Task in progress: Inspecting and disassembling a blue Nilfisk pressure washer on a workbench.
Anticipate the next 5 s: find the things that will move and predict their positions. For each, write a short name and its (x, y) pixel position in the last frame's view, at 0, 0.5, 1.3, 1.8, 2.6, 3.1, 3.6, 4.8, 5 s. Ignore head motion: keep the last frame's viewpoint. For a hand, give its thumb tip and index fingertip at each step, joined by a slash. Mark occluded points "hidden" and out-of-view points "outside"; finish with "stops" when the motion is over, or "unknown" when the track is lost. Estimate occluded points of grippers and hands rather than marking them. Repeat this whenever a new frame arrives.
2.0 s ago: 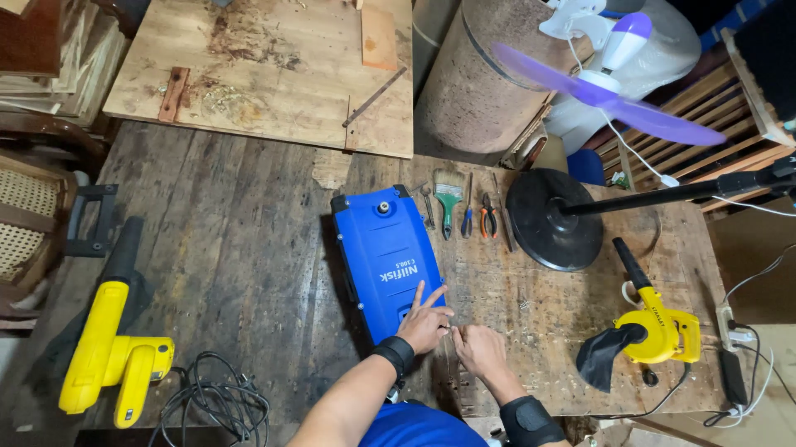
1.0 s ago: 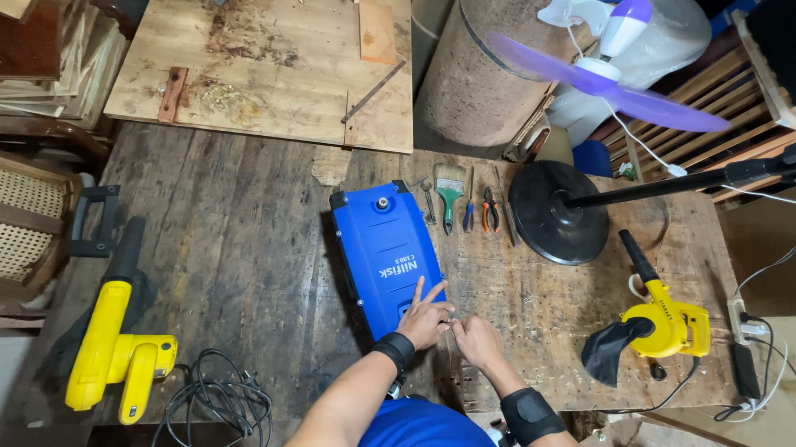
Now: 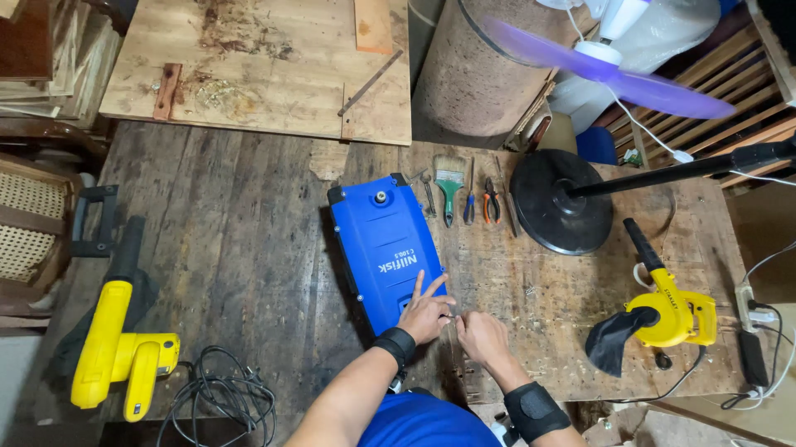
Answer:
blue Nilfisk pressure washer: (388, 253) (390, 253) (380, 254) (384, 253) (362, 266) (366, 258) (386, 259) (393, 254) (393, 254)
small metal hex key: (454, 317) (454, 317) (464, 315) (507, 311) (517, 289) (510, 306) stops
left hand: (447, 323)/(448, 319) (447, 327)/(448, 323) (443, 327)/(444, 325) (422, 346)/(419, 343) (442, 255)/(434, 214) (437, 242)/(439, 218) (468, 272)/(466, 237) (471, 286)/(473, 275) (479, 284)/(479, 277)
right hand: (456, 318)/(464, 326) (456, 321)/(467, 331) (467, 317)/(473, 323) (505, 312)/(507, 319) (510, 295)/(511, 304) (505, 307)/(501, 310) (522, 290)/(528, 278) (477, 275)/(474, 271) (481, 279)/(478, 276)

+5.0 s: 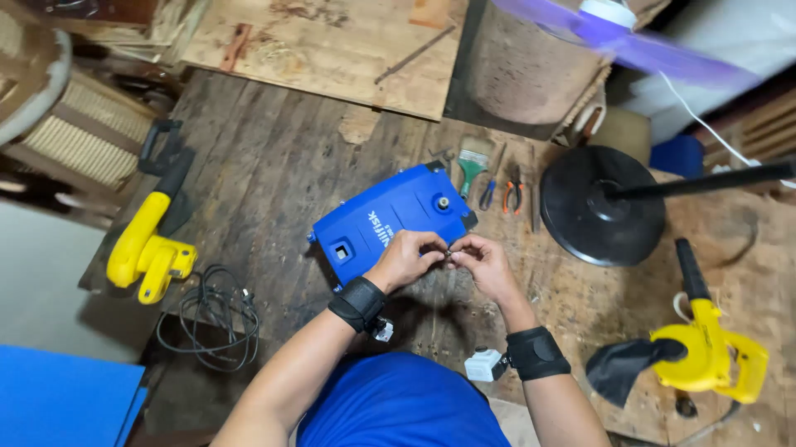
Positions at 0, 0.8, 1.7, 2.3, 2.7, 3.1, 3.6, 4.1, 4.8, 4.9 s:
small metal hex key: (507, 301) (507, 301) (507, 301) (510, 296) (497, 286) (439, 279) (388, 278) (383, 278) (377, 277) (377, 277)
small metal screw: (446, 255) (483, 269) (387, 267) (388, 273) (388, 276) (387, 279) hidden hidden hidden hidden
left hand: (441, 255)/(444, 248) (479, 268)/(480, 262) (387, 270)/(385, 265) (386, 273)/(386, 269) (387, 278)/(388, 272) (386, 282)/(386, 276) stops
right hand: (455, 255)/(452, 251) (488, 272)/(489, 271) (519, 310)/(520, 306) (512, 303)/(518, 302) (505, 291)/(501, 283) (450, 283)/(447, 274) (400, 277)/(397, 269) (394, 279)/(393, 271) (387, 279)/(384, 273) (387, 280)/(384, 273)

